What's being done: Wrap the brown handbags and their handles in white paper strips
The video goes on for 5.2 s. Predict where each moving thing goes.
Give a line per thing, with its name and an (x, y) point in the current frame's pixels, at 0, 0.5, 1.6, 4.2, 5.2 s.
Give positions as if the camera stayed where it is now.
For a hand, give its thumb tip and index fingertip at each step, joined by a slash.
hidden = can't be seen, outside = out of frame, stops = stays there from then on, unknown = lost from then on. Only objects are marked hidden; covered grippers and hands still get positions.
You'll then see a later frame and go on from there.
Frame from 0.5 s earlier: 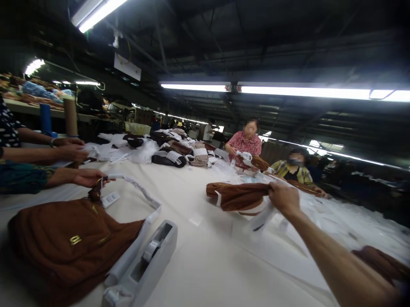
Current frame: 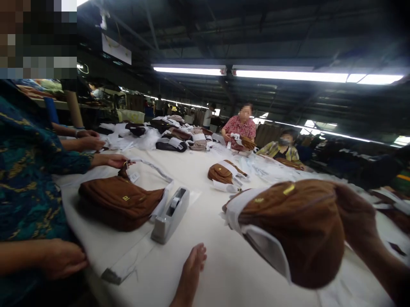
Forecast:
brown handbag with white paper band: (285, 226) outside (256, 295) (258, 302) outside
left hand: (200, 249)/(203, 246) (227, 257)/(215, 235) outside (201, 229)/(211, 228) (222, 246)/(218, 229)
right hand: (320, 193)/(316, 182) outside outside (301, 241)/(298, 249) outside/(252, 287)

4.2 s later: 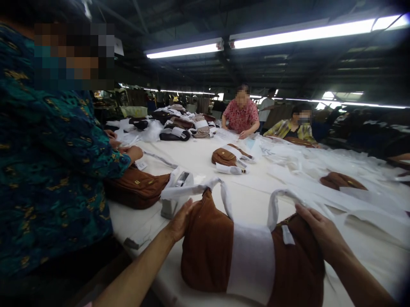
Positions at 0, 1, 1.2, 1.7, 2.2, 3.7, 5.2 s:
brown handbag with white paper band: (251, 256) (249, 263) (251, 266) (252, 264) (254, 265) (250, 263) (258, 232)
left hand: (199, 201)/(209, 201) (222, 217)/(219, 204) (222, 216)/(220, 204) (221, 214)/(219, 206) (216, 284)/(223, 262) (198, 271)/(212, 276) (236, 235)/(247, 223)
right hand: (296, 207)/(295, 215) (249, 283)/(247, 246) unknown

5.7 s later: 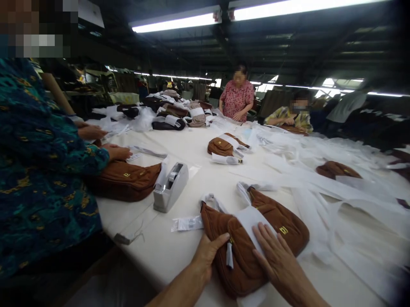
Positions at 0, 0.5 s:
brown handbag with white paper band: (255, 235) (247, 238)
left hand: (229, 231)/(222, 219) (212, 214)/(210, 210)
right hand: (255, 251)/(252, 229) (279, 231)/(281, 232)

